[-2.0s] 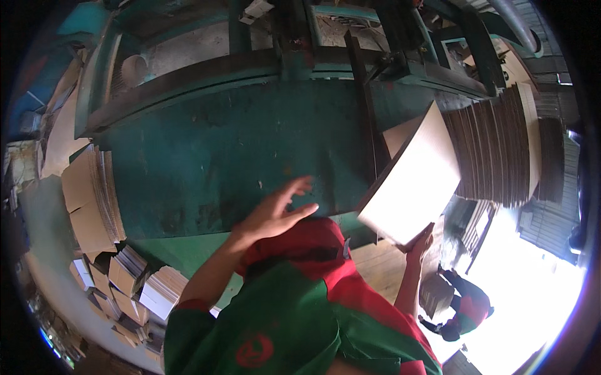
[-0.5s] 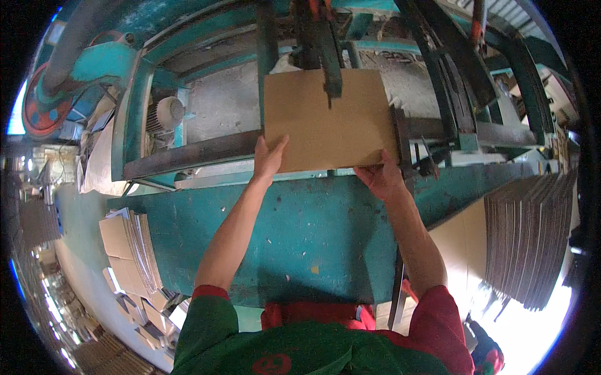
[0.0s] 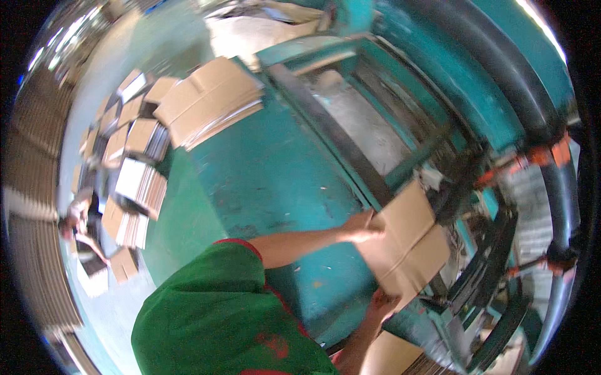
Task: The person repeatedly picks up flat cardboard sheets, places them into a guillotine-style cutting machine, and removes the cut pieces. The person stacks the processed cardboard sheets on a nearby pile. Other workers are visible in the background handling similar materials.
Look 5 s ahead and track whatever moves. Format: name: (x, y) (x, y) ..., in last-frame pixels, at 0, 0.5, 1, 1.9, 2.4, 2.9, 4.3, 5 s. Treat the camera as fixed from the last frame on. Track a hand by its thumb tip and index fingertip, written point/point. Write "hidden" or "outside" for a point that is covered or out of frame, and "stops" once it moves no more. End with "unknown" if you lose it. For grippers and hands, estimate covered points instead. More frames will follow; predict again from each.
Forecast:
bundle of flat brown cardboard sheets: (404, 244) (235, 79) (203, 95) stops
bundle of flat brown cardboard sheets: (390, 356) (390, 356) (390, 356) (375, 366) (379, 358) (348, 341) (367, 258) (411, 224)
left hand: (380, 235)/(366, 215) (180, 129)/(182, 119) (175, 181)/(180, 174) (381, 327)/(394, 314) (404, 313)/(402, 304) (340, 332)/(356, 321) (345, 239)/(333, 223) (399, 201)/(385, 188)
right hand: (401, 294)/(393, 285) (299, 267)/(296, 265) (275, 303)/(273, 298) (336, 371)/outside outside (310, 351)/(322, 361) (359, 307)/(351, 298) (409, 271)/(400, 265)

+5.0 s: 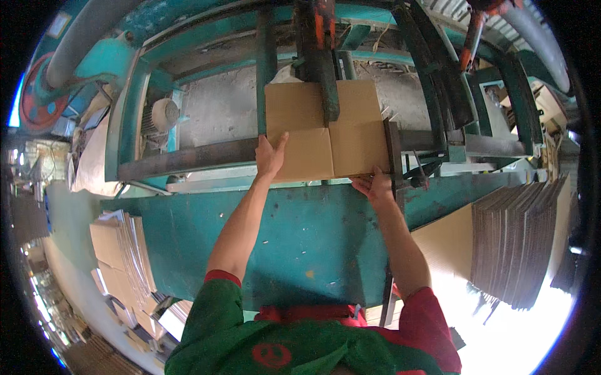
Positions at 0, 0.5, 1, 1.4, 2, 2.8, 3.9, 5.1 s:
bundle of flat brown cardboard sheets: (326, 129) (318, 207) (75, 301) (123, 262) (110, 268) stops
bundle of flat brown cardboard sheets: (446, 248) (446, 248) (446, 248) (446, 248) (446, 248) (436, 256) (278, 313) (300, 212)
left hand: (286, 134)/(268, 137) (286, 222)/(270, 213) (92, 333)/(89, 324) (137, 300)/(135, 297) (181, 284)/(172, 277) (403, 231)/(398, 215) (246, 315)/(238, 311) (267, 240)/(251, 230)
right hand: (375, 164)/(363, 166) (380, 229)/(367, 226) (296, 258)/(295, 253) (276, 293)/(277, 288) (315, 315)/(314, 307) (422, 292)/(424, 289) (338, 322)/(337, 323) (356, 247)/(362, 240)

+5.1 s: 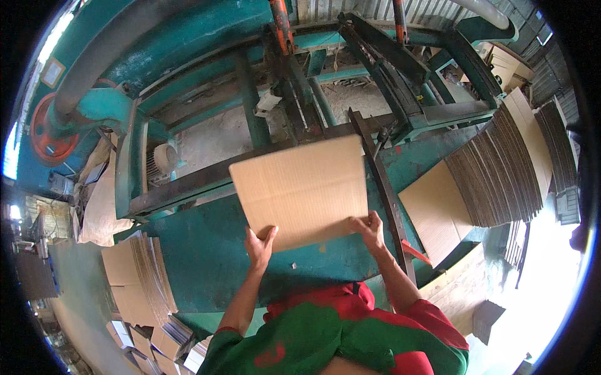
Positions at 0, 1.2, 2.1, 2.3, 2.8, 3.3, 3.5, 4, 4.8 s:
bundle of flat brown cardboard sheets: (300, 192) (306, 131) (112, 299) (127, 291) (127, 285) stops
bundle of flat brown cardboard sheets: (436, 212) (436, 212) (436, 212) (436, 212) (436, 212) (436, 212) (436, 212) (438, 220) (432, 249)
left hand: (278, 228)/(262, 225) (289, 148)/(266, 154) (135, 328)/(137, 326) (145, 316)/(151, 317) (200, 323)/(196, 319) (394, 218)/(394, 202) (397, 194)/(395, 178) (471, 105)/(462, 98) (501, 116)/(494, 115)
right hand: (357, 219)/(361, 214) (351, 143)/(346, 148) (310, 247)/(311, 241) (301, 267)/(296, 253) (308, 271)/(308, 267) (411, 289)/(408, 287) (434, 264)/(432, 259) (449, 258)/(444, 260) (442, 282)/(436, 283)

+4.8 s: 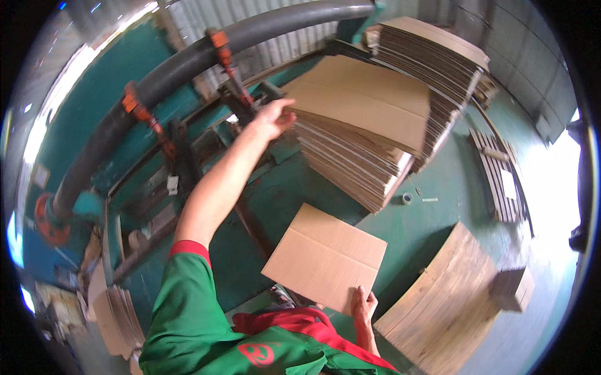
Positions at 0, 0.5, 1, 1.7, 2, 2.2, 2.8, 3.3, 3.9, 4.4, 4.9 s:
bundle of flat brown cardboard sheets: (325, 258) (241, 252) (193, 271) (198, 252) (193, 248) (198, 247) (206, 257) (202, 250) (220, 225) (220, 225) (211, 204)
left hand: (291, 98)/(289, 103) (177, 290)/(186, 277) (180, 320)/(175, 307) (167, 293)/(155, 294) (167, 289)/(156, 291) (168, 289)/(158, 291) (175, 292)/(166, 291) (185, 279)/(181, 284) (200, 250)/(191, 254) (201, 252)/(187, 249) (188, 226)/(176, 225)
right hand: (361, 288)/(357, 292) (304, 262)/(296, 266) (213, 249)/(219, 241) (212, 245)/(210, 229) (211, 244)/(212, 233) (216, 246)/(214, 232) (220, 254)/(223, 243) (237, 254)/(241, 255) (252, 227)/(256, 236) (252, 227)/(255, 237) (237, 203)/(238, 212)

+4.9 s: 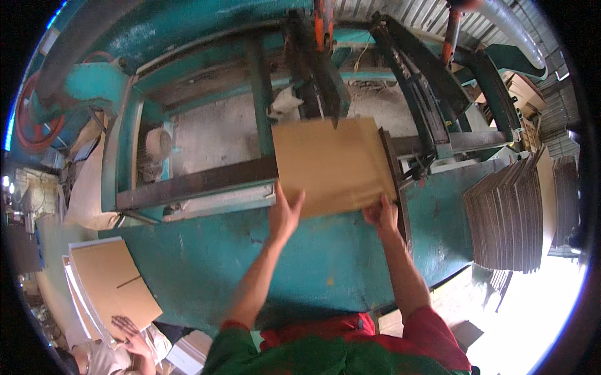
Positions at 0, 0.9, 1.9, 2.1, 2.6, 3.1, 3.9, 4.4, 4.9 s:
bundle of flat brown cardboard sheets: (333, 166) (326, 251) (304, 262) (301, 263) (205, 305) (202, 304) (191, 292) (191, 292) hidden
left hand: (304, 194)/(275, 179) (304, 282)/(278, 270) (286, 290)/(278, 280) (282, 293)/(276, 281) (220, 327)/(217, 319) (220, 327)/(220, 319) (218, 327)/(225, 315) (284, 317)/(283, 318) (459, 186)/(451, 182)
right hand: (383, 192)/(373, 199) (383, 259)/(374, 264) (364, 265)/(355, 272) (368, 262)/(360, 268) (372, 268)/(361, 273) (369, 270)/(361, 273) (361, 287)/(356, 285) (413, 310)/(406, 313) (472, 253)/(466, 248)

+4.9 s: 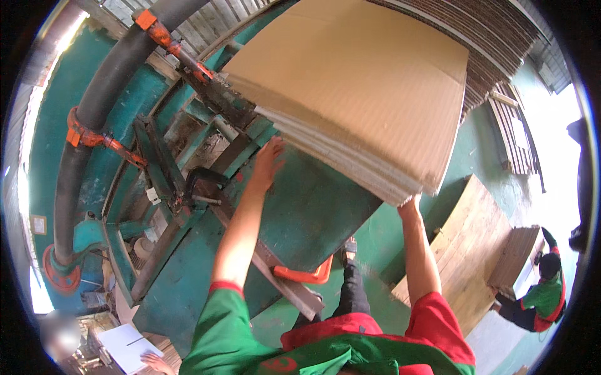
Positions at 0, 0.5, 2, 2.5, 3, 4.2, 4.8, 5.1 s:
tall stack of cardboard sheets: (352, 103) (349, 119) (258, 202) (257, 197) (284, 207) (264, 196) stops
left hand: (272, 144)/(280, 143) (281, 147)/(292, 148) (166, 194)/(186, 176) (147, 202)/(161, 177) (244, 312)/(217, 280) (435, 242)/(432, 223) outside outside
right hand: (413, 179)/(405, 177) (407, 181)/(399, 178) (409, 205)/(378, 179) (385, 189)/(386, 159) (388, 93)/(351, 95) (450, 154)/(442, 156) outside outside

